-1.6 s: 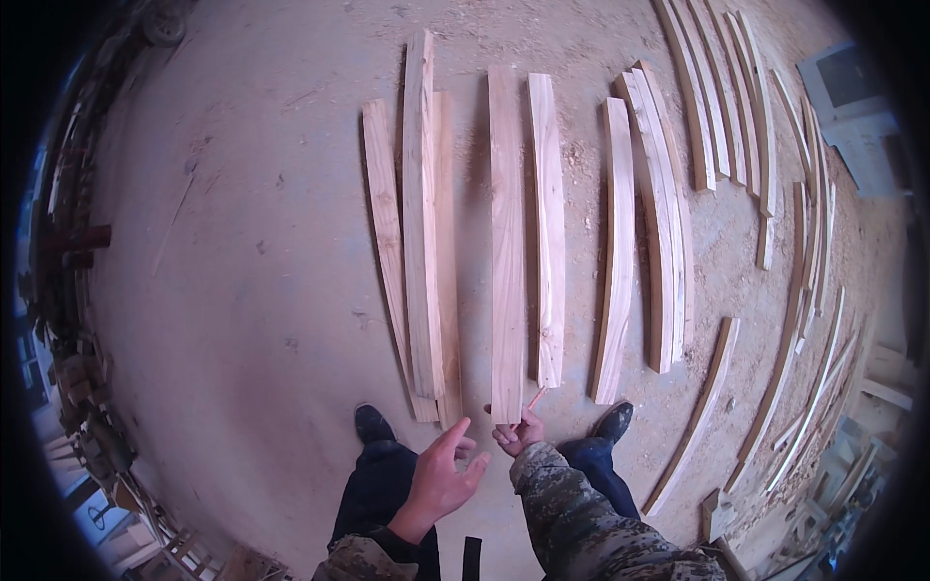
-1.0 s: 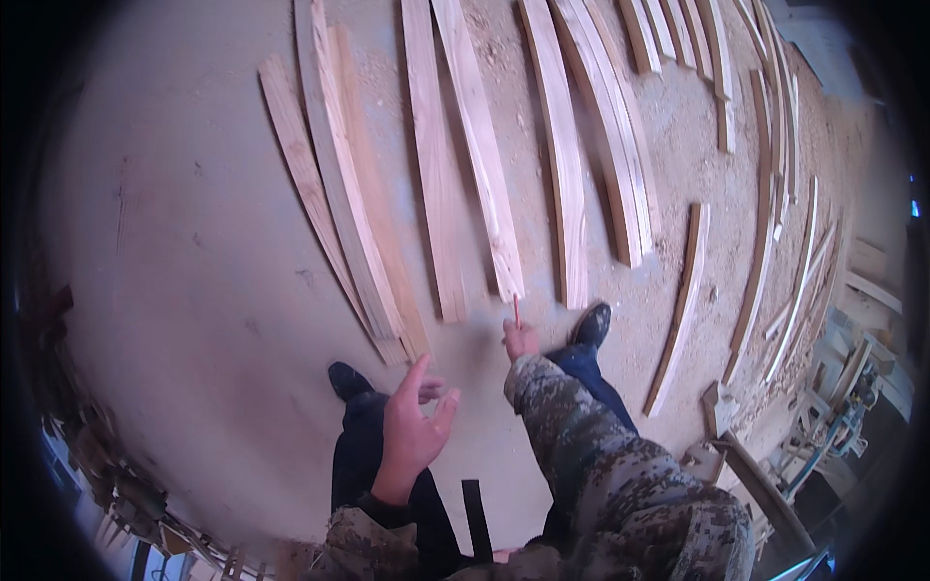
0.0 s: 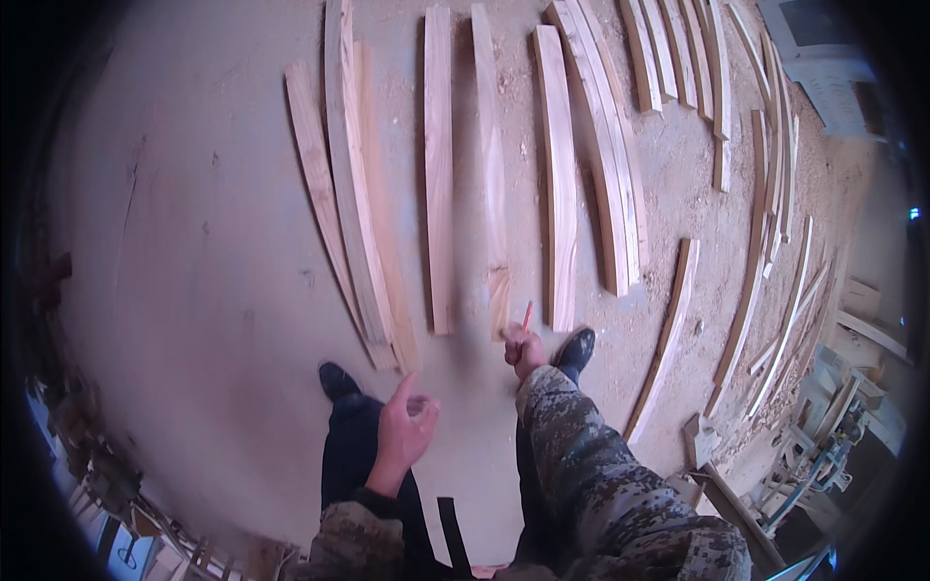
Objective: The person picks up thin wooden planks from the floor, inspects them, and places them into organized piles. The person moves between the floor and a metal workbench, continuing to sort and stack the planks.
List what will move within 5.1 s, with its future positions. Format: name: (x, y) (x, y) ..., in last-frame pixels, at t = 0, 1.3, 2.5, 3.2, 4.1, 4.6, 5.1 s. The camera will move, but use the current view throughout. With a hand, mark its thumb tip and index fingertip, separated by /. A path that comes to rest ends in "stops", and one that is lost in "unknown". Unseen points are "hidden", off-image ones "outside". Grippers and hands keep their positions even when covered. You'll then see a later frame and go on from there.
thick curved wooden plank: (599, 145) (599, 145) (597, 154) (655, 169) (730, 247) (787, 246) (845, 261)
red pencil: (526, 318) (585, 413) (602, 302) (646, 329) (709, 428) (738, 488) (738, 505)
left hand: (434, 409)/(413, 381) (391, 546)/(373, 523) (561, 464)/(533, 428) (555, 446)/(535, 412) (692, 249)/(671, 241) (729, 278)/(719, 265) (888, 186)/(856, 184)
right hand: (507, 334)/(509, 335) (562, 421)/(551, 426) (601, 302)/(589, 301) (621, 341)/(625, 326) (675, 470)/(687, 459) (732, 501)/(716, 502) (714, 520)/(721, 497)

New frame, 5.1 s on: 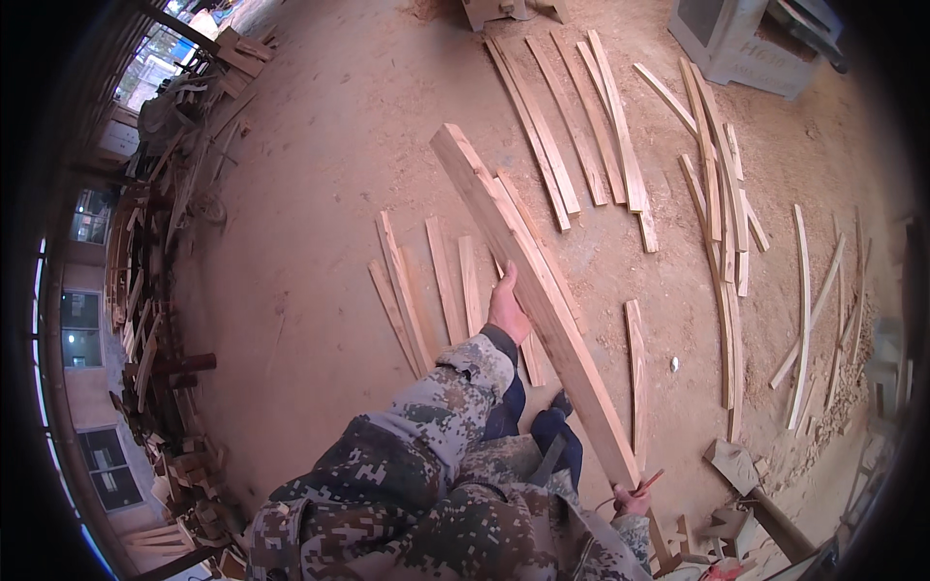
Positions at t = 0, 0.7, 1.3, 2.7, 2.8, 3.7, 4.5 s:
thick curved wooden plank: (545, 298) (508, 288) (515, 330) (525, 276) (528, 282) (529, 264) (529, 264)
pale curved plank with small knots: (520, 225) (520, 225) (520, 225) (520, 225) (520, 225) (577, 240) (585, 230)
red pencil: (648, 482) (690, 470) hidden (564, 361) (564, 373) (579, 371) (566, 357)
left hand: (508, 263)/(531, 261) (417, 255)/(470, 235) (431, 265)/(436, 258) (502, 373)/(487, 355) (493, 410)/(480, 387) stops
right hand: (615, 489)/(629, 475) (673, 471)/(674, 470) (693, 445)/(681, 448) (550, 354)/(547, 358) (551, 364)/(547, 366) (565, 366)/(563, 364) (565, 365)/(572, 349)

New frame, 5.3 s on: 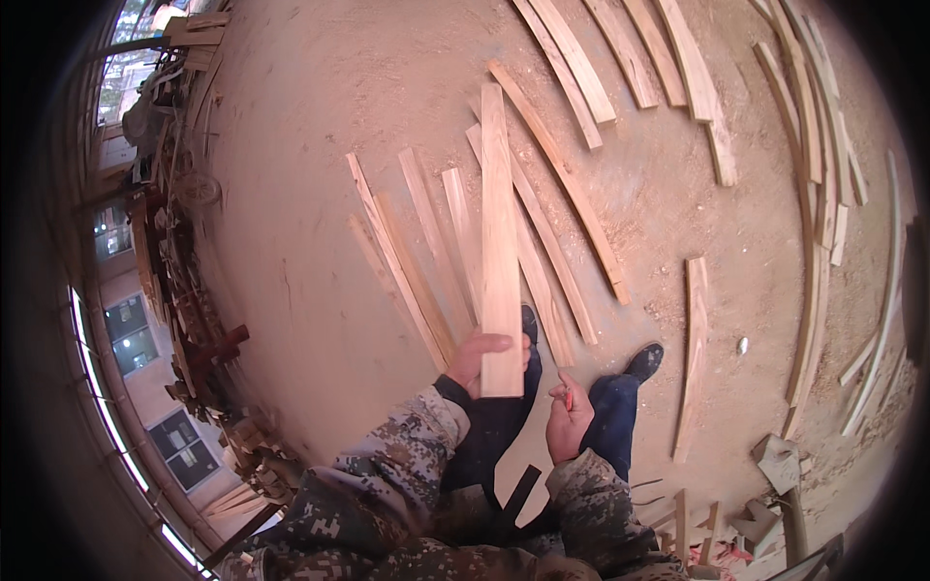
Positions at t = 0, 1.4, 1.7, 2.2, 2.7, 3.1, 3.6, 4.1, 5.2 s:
pale curved plank with small knots: (500, 240) (497, 282) (485, 260) (535, 203) (589, 164) (501, 132) (493, 180) (454, 182) (464, 327)
red pencil: (565, 392) (751, 306) (793, 290) (829, 270) (650, 484) outside outside (382, 526) (431, 555)
left hand: (507, 344)/(522, 341) (263, 452)/(294, 448) (252, 437)/(283, 443) (252, 405)/(282, 406) (259, 424)/(272, 385) (244, 428)/(319, 438) (306, 449)/(365, 478) (296, 501)/(374, 524) (316, 542)/(364, 503)
right hand: (558, 401)/(560, 374) (601, 300)/(610, 189) (628, 276)/(583, 181) (694, 266)/(669, 166) (475, 486)/(482, 389) (348, 558)/(309, 500) (280, 572)/(240, 493) (306, 512)/(300, 443) (357, 522)/(347, 461)

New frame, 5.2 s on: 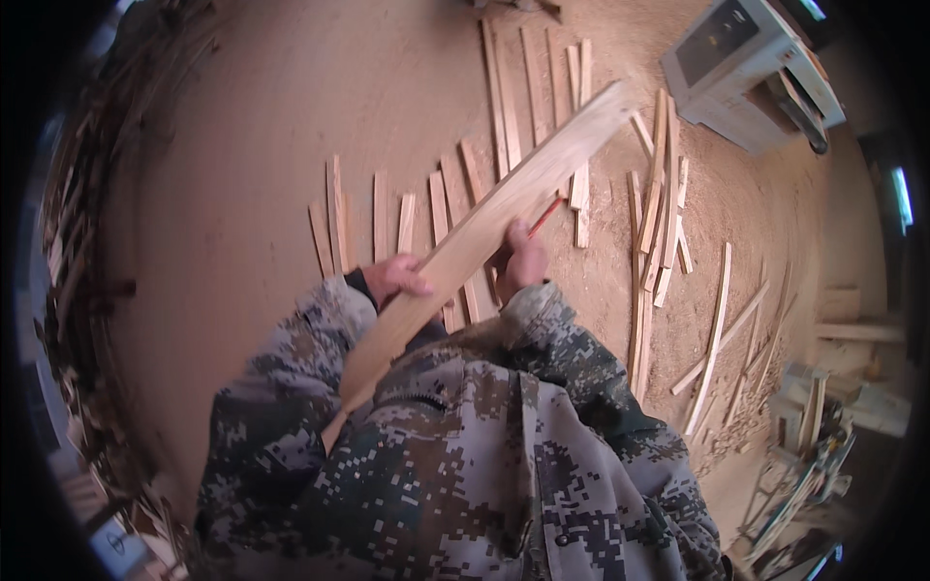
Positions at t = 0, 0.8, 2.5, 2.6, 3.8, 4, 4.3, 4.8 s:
pale curved plank with small knots: (480, 232) (479, 234) (541, 292) (537, 301) (429, 234) stops
orange-brown curved wooden plank: (474, 174) (474, 174) (474, 174) (474, 174) (474, 174) (486, 213) (488, 217) (497, 222)
red pencil: (543, 218) (590, 227) hidden hidden (502, 303) (498, 302) (511, 307) (523, 333)
left hand: (424, 293)/(442, 285) (272, 327)/(271, 288) (385, 318)/(383, 301) (389, 328)/(387, 314) (439, 293)/(432, 287) (437, 298)/(429, 291) (440, 304)/(427, 297) (484, 315)/(477, 305)
right hand: (519, 217)/(499, 215) (574, 216)/(563, 200) (613, 262)/(600, 262) (609, 273)/(596, 271) (498, 312)/(511, 311) (497, 309)/(508, 308) (499, 323)/(500, 321) (518, 332)/(507, 332)

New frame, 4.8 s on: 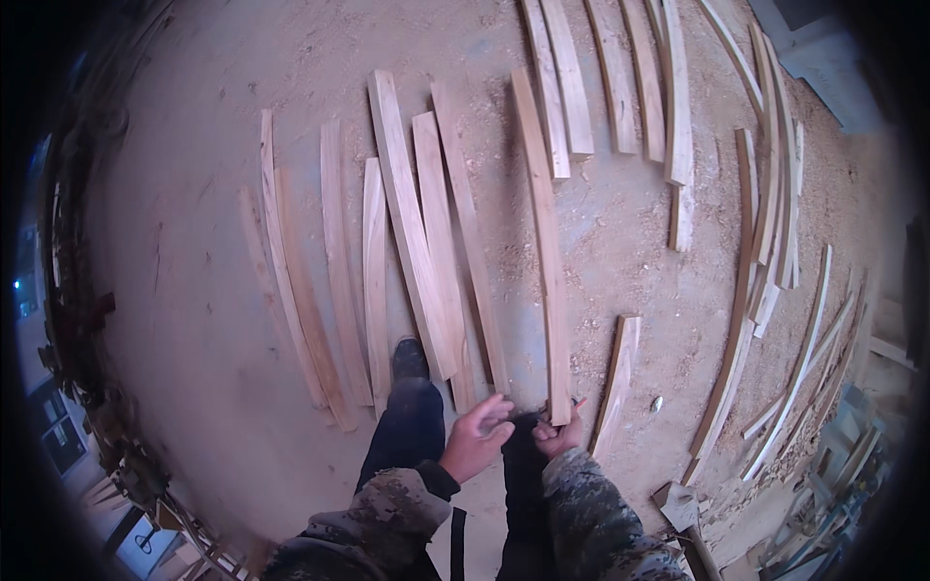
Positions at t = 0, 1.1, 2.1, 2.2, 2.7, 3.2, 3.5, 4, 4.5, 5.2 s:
thick curved wooden plank: (471, 240) (483, 231) (511, 248) (507, 234) (500, 247) (498, 305) (494, 306) (513, 317) (498, 311) (503, 247)
orange-brown curved wooden plank: (548, 240) (534, 227) stops
red pencil: (575, 405) (537, 371) hidden hidden (529, 426) (540, 476) (541, 491) (541, 506) (545, 508) (556, 410)
left hand: (510, 423)/(498, 390) (519, 388)/(516, 365) (538, 399)/(534, 379) (531, 393)/(524, 375) (516, 386)/(510, 376) (506, 450)/(504, 432) (504, 462)/(480, 441) (529, 479)/(498, 431) (515, 449)/(509, 423) (441, 458)/(415, 422)
right hand: (568, 401)/(550, 403) (518, 393)/(515, 388) (524, 394)/(519, 393) (524, 397)/(519, 396) (519, 435)/(503, 429) (523, 484)/(501, 473) (511, 497)/(498, 471) (530, 506)/(501, 494) (518, 509)/(492, 486) (527, 419)/(530, 400)

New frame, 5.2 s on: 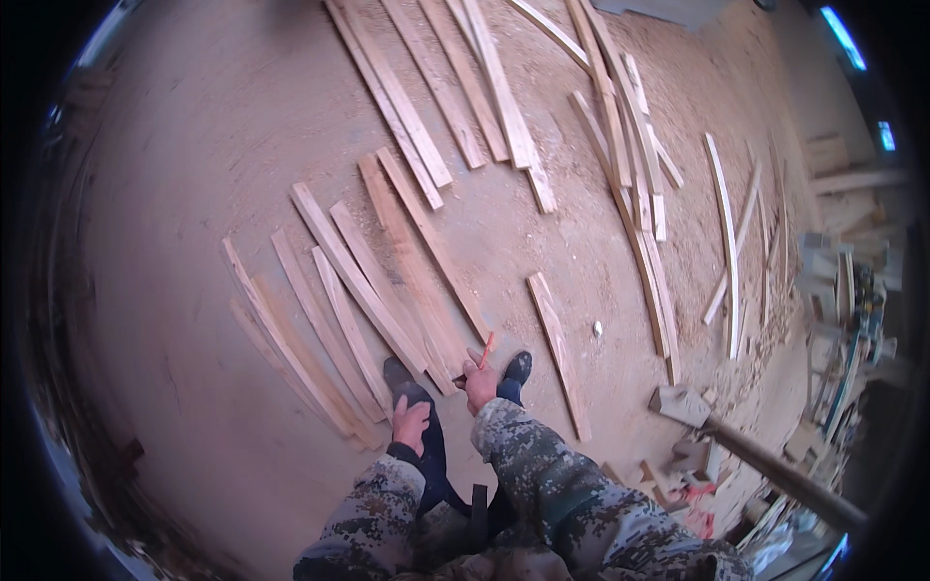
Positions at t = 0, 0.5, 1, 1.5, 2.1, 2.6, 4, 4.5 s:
red pencil: (485, 350) (463, 431) (511, 428) (555, 423) (561, 439) (576, 437) (559, 350) hidden
left hand: (427, 406)/(406, 397) (433, 438)/(418, 418) (477, 432)/(473, 411) (514, 424)/(506, 431) (552, 449)/(531, 463) (656, 407)/(628, 431) (343, 461)/(343, 461) (269, 352)/(278, 366)
right hand: (468, 362)/(468, 351) (465, 442)/(461, 444) (464, 440)/(461, 439) (552, 430)/(547, 431) (556, 450)/(550, 454) (575, 443)/(568, 444) (546, 364)/(550, 362) (439, 249)/(449, 261)

